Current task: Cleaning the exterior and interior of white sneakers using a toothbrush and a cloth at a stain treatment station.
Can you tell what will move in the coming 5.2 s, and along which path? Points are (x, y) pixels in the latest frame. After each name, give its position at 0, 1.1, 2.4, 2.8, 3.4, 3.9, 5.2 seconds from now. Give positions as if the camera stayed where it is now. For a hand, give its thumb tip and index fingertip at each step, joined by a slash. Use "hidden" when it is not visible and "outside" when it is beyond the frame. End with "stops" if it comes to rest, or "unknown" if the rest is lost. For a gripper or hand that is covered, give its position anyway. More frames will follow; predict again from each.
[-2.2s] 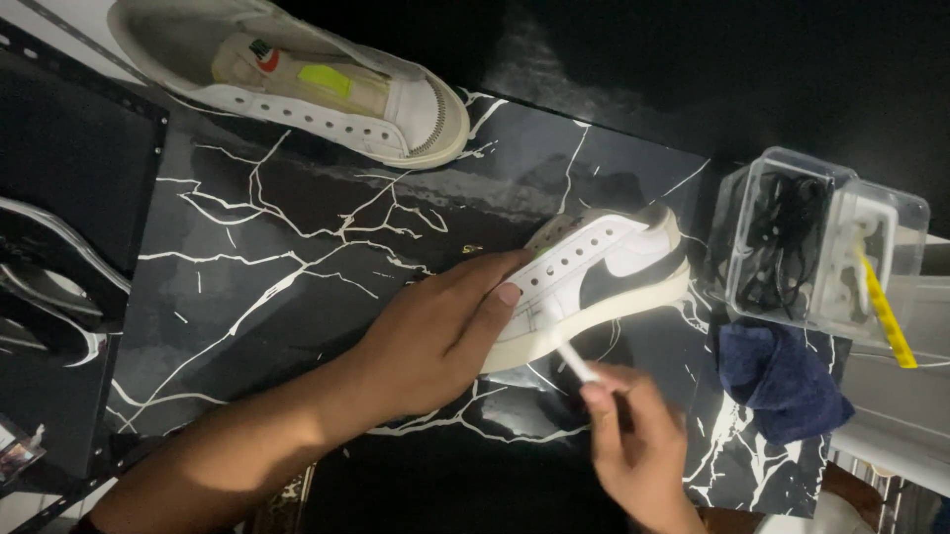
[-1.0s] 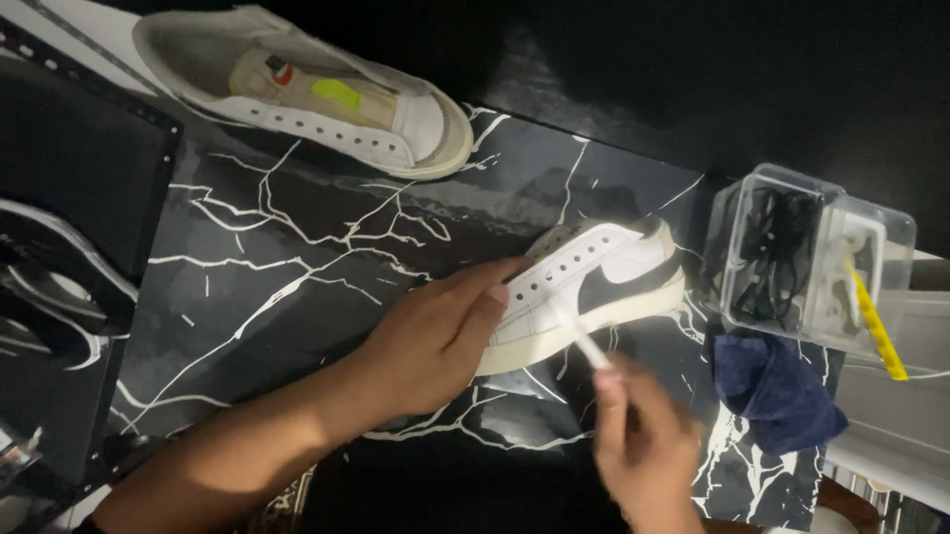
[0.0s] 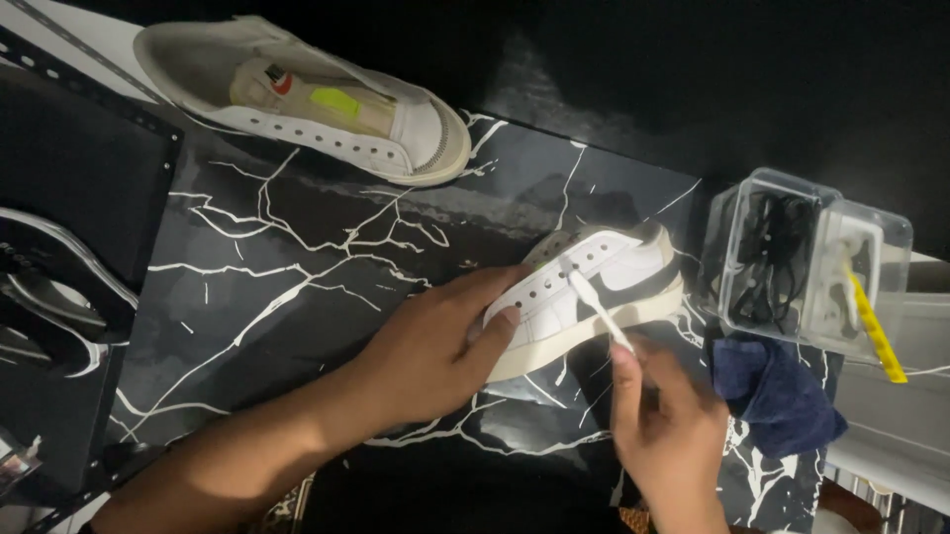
white Nike sneaker with black swoosh: (568, 301) (596, 290) (594, 287) (594, 286) (593, 285) (593, 284) (597, 320)
white and teal toothbrush: (616, 332) (719, 321) (663, 402) (662, 393) (686, 403) (712, 392) (654, 346)
left hand: (512, 312)/(533, 271) (544, 356)/(571, 325) (579, 339)/(559, 355) (578, 339)/(559, 354) (579, 340)/(560, 349) (576, 365)/(566, 336) (545, 389)/(562, 290)
right hand: (621, 361)/(625, 352) (618, 336)/(658, 345) (589, 356)/(632, 391) (591, 349)/(625, 384) (600, 361)/(640, 398) (629, 368)/(644, 379) (670, 380)/(660, 375)

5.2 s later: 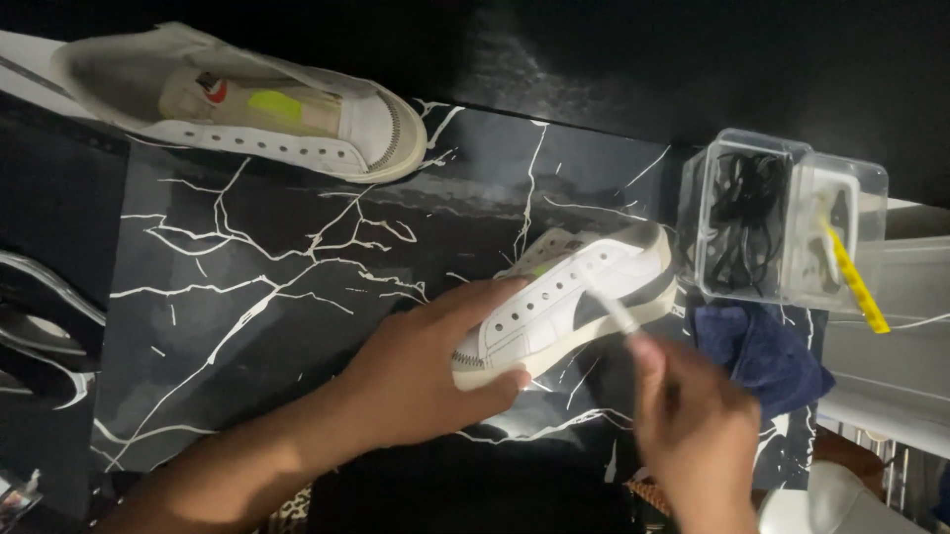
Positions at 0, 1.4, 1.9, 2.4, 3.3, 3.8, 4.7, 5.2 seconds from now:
white and teal toothbrush: (628, 325) (672, 310) (556, 359) (546, 355) (647, 291) (636, 312) (587, 344) (597, 336)
left hand: (514, 381)/(525, 279) (506, 362)/(511, 269) (506, 374)/(510, 278) (509, 371)/(494, 270) (505, 363)/(499, 292) stops
right hand: (645, 357)/(637, 353) (683, 335)/(661, 344) (576, 387)/(564, 380) (573, 377)/(555, 367) (657, 317)/(651, 312) (643, 340)/(630, 355) (599, 366)/(594, 355) (611, 367)/(602, 355)

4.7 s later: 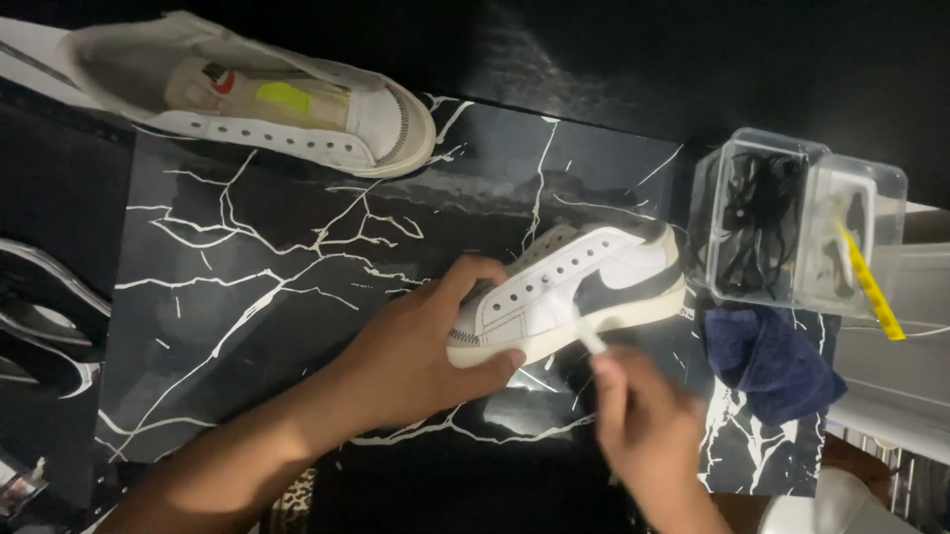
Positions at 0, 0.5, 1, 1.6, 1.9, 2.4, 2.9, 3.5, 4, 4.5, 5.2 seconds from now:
white and teal toothbrush: (594, 346) (604, 338) (582, 333) (635, 310) (657, 305) (669, 318) (677, 314) (651, 316) (592, 339) (668, 317) (855, 279)
right hand: (607, 368)/(602, 356) (618, 370)/(609, 357) (593, 362)/(597, 356) (639, 338)/(637, 336) (661, 333)/(653, 324) (673, 346)/(662, 350) (675, 337)/(663, 333) (650, 341)/(645, 354) (595, 367)/(596, 357) (672, 349)/(665, 336) (848, 292)/(874, 295)

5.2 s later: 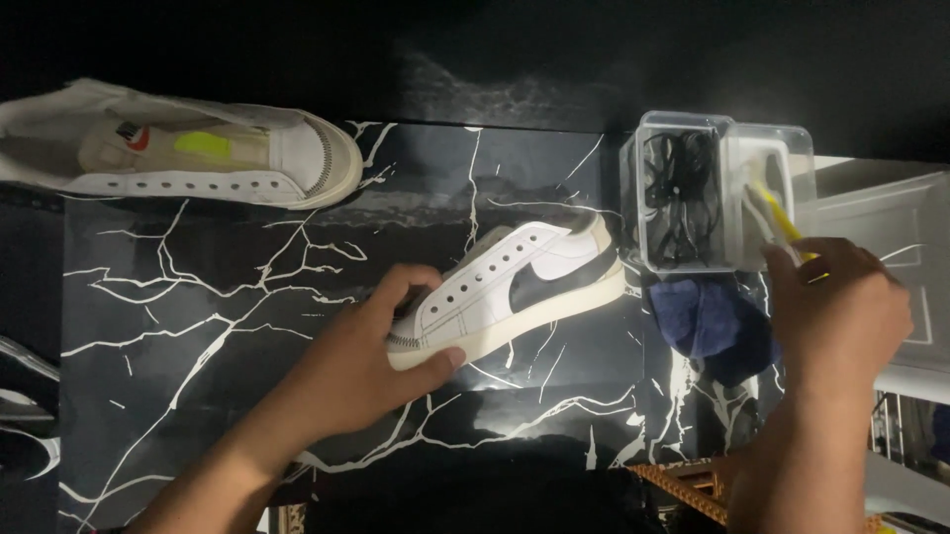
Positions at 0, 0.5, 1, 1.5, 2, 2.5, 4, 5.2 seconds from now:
white Nike sneaker with black swoosh: (505, 291) (492, 310) (488, 327) (483, 329) (480, 334) (505, 331) (481, 322) (478, 322)
white and teal toothbrush: (776, 234) (753, 250) stops
dark blue cloth: (712, 323) (706, 317) (701, 352) (567, 325) (583, 368) (386, 372) (534, 345) (483, 333)
left hand: (454, 361)/(440, 295) (436, 377)/(431, 309) (433, 390)/(433, 322) (436, 402)/(435, 326) (428, 402)/(432, 321) (428, 435)/(431, 318) (418, 336)/(431, 301) (420, 331)/(435, 291)
right hand: (775, 248)/(799, 247) (686, 348)/(756, 313) (685, 374)/(712, 359) (537, 362)/(564, 324) (625, 388)/(678, 336) (424, 420)/(398, 363) (509, 421)/(512, 370) (485, 380)/(491, 314)

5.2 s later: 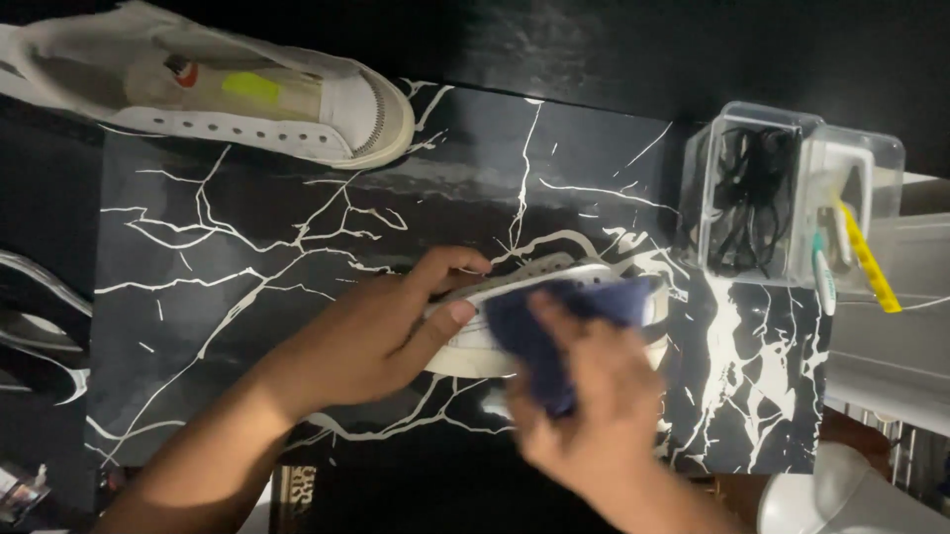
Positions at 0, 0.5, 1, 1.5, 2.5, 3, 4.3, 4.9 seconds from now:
white Nike sneaker with black swoosh: (527, 309) (521, 314) (542, 323) (541, 333) (559, 245) (559, 251) (564, 248) (589, 251)
dark blue cloth: (561, 329) (590, 337) (696, 350) (697, 342) (693, 344) (684, 344) (728, 359) (764, 368)
left hand: (467, 311)/(482, 270) (472, 328)/(485, 283) (476, 321)/(486, 278) (466, 393)/(491, 289) (551, 353)/(545, 276) (551, 381)/(598, 308) (558, 352)/(537, 330) (560, 334)/(559, 311)
right hand: (527, 371)/(543, 303) (559, 387)/(575, 333) (691, 346)/(705, 313) (691, 342)/(706, 306) (694, 341)/(712, 309) (694, 341)/(710, 308) (760, 362)/(786, 366) (571, 399)/(694, 298)

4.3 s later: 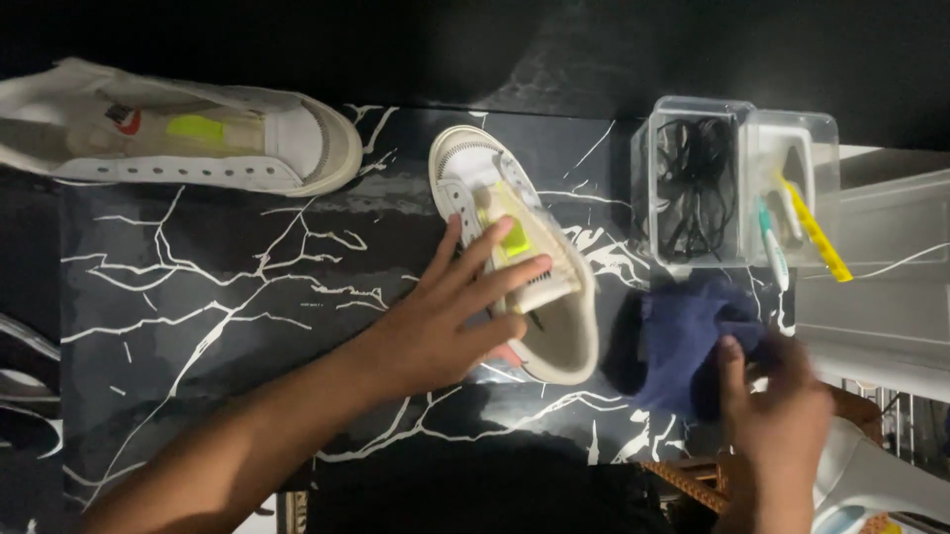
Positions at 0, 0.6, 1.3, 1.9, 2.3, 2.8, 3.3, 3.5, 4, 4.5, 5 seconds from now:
white Nike sneaker with black swoosh: (517, 252) (521, 252) (506, 292) (499, 275) (499, 288) (503, 298) (517, 297) (492, 280) (442, 280) (426, 274) (420, 307)
white and teal toothbrush: (772, 245) (772, 245) (772, 245) (772, 245) (786, 258) (827, 272) (810, 275) (808, 280) (802, 286) (808, 282) (816, 281)
left hand: (522, 354)/(496, 334) (499, 335)/(501, 313) (509, 358)/(461, 195) (492, 305)/(444, 219) (452, 311)/(427, 222) (446, 325)/(455, 198) (478, 320)/(470, 227) (469, 291)/(442, 222) (472, 301)/(450, 210) (550, 331)/(489, 207) (542, 390)/(511, 259)
right hand: (728, 344)/(755, 345) (535, 397)/(635, 288) (576, 370)/(570, 322) (773, 256)/(795, 242) (792, 293)/(800, 244) (823, 301)/(837, 306) (832, 319)/(800, 315) (823, 326)/(797, 322) (820, 326)/(804, 320) (817, 319)/(817, 307) (826, 316)/(828, 310)

